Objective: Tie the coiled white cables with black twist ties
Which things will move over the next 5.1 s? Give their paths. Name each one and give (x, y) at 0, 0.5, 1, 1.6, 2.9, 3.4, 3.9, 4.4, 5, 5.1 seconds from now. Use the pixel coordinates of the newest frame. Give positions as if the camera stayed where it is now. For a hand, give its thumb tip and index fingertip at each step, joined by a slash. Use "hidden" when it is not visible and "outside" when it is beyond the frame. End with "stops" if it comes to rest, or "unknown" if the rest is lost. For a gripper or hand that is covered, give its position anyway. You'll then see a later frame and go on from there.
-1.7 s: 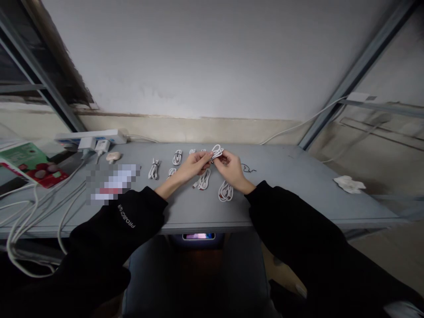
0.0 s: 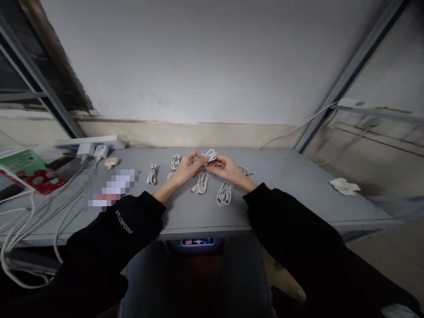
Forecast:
coiled white cable: (209, 157) (209, 158) (209, 159) (203, 163) (208, 163) (209, 163) (206, 165) (200, 167) (187, 183) (186, 184)
black twist tie: (207, 160) (208, 161) (207, 162) (205, 162) (209, 162) (209, 163) (207, 164) (201, 166) hidden hidden
left hand: (213, 156)/(202, 161) (212, 155)/(206, 162) (210, 157)/(206, 167) (209, 154)/(208, 165) (214, 159)/(210, 168) (214, 161)/(207, 172) (211, 163)/(208, 169) (205, 165)/(201, 164) (191, 177)/(189, 171) (193, 178)/(189, 173)
right hand: (204, 168)/(204, 164) (206, 163)/(207, 167) (206, 163)/(208, 168) (209, 161)/(209, 162) (209, 159)/(212, 158) (207, 160)/(213, 160) (207, 160)/(209, 158) (211, 154)/(210, 156) (220, 155)/(219, 158) (218, 157)/(217, 161)

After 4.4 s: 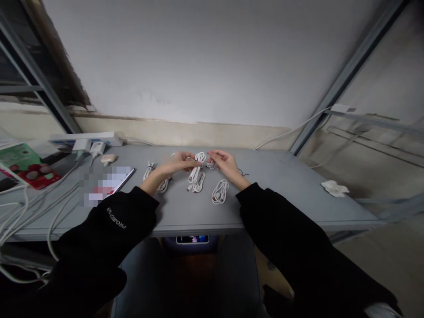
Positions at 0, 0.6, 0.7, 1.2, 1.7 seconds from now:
coiled white cable: (197, 166) (183, 181) (183, 182) (182, 185) hidden
left hand: (202, 164)/(198, 163) (188, 175)/(185, 170) (189, 176)/(186, 171) (192, 171)/(193, 166) (203, 181)/(200, 172)
right hand: (207, 153)/(207, 155) (217, 154)/(216, 158) (215, 157)/(214, 160) (202, 169)/(209, 177) (202, 169)/(207, 175)

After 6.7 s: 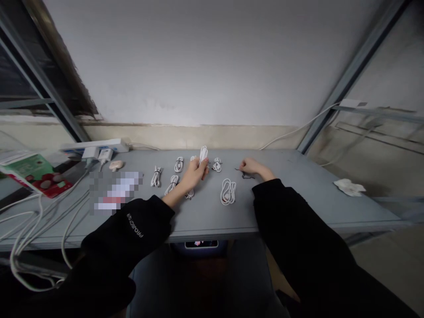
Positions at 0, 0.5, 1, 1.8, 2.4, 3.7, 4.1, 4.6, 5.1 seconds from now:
coiled white cable: (203, 159) (203, 157) (205, 158) (209, 162) stops
black twist tie: (239, 170) (233, 161) (220, 152) (211, 163) stops
left hand: (208, 157)/(207, 169) (208, 157)/(206, 168) (212, 159)/(208, 168) (213, 162)/(210, 171) (211, 155)/(211, 167) (214, 165)/(211, 162) stops
right hand: (242, 171)/(243, 171) (236, 160)/(235, 162) (218, 155)/(218, 151) (211, 163)/(210, 164) (211, 164)/(209, 164) (211, 163)/(208, 164) (210, 163)/(209, 164) stops

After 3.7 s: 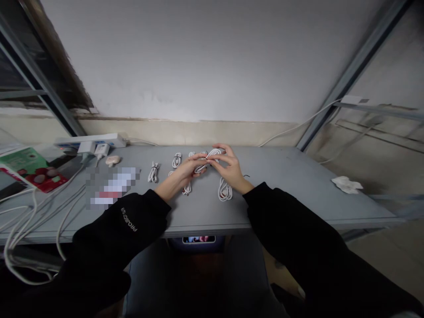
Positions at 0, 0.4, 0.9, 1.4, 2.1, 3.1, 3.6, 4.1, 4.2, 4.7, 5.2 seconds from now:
coiled white cable: (209, 159) (208, 160) (208, 160) (207, 160) (208, 161) (213, 162) (207, 161) (204, 179) (204, 180) (204, 182) (203, 184)
left hand: (212, 161)/(209, 158) (211, 161)/(207, 159) (212, 161)/(206, 160) (212, 160)/(208, 160) (211, 161)/(208, 161) (212, 169)/(217, 168) (210, 163)/(205, 157) unknown
right hand: (208, 159)/(206, 160) (208, 159)/(207, 160) (208, 158)/(209, 159) (208, 156)/(209, 159) (208, 155)/(210, 155) (212, 161)/(211, 157) (210, 156)/(212, 156) (206, 164)/(209, 164) (208, 164)/(210, 165) (214, 174)/(221, 173) (217, 174)/(217, 177)

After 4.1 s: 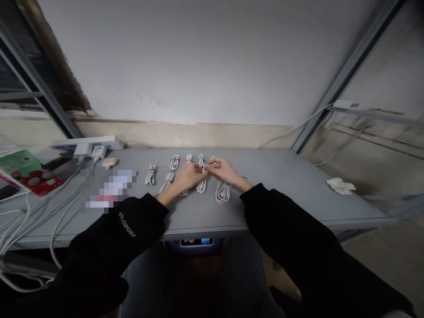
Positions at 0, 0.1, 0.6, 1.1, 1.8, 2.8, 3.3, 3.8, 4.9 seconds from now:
coiled white cable: (223, 191) (223, 191) (223, 191) (223, 191) (222, 191) (215, 182) (212, 173) (209, 172) (210, 160)
right hand: (203, 166)/(207, 167) (206, 166)/(208, 168) (212, 176)/(219, 175) (215, 177)/(215, 180) (213, 171)/(214, 174) (218, 165)/(221, 175) (214, 161)/(214, 163) (203, 169)/(204, 168) (240, 177)/(245, 174)

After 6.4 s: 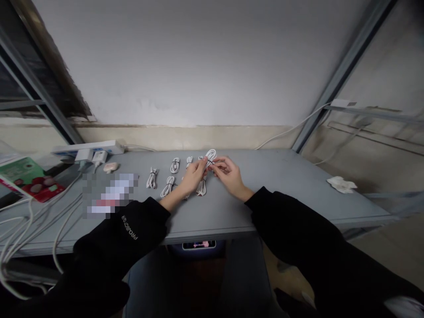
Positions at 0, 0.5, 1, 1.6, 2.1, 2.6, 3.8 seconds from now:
coiled white cable: (209, 160) (209, 160) (209, 160) (212, 162) (213, 161) (215, 162) (215, 170)
left hand: (209, 154)/(206, 170) (209, 161)/(204, 171) (206, 161)/(206, 171) (212, 165)/(213, 172) (213, 164)/(214, 167) (212, 165)/(210, 165) (212, 165)/(208, 168)

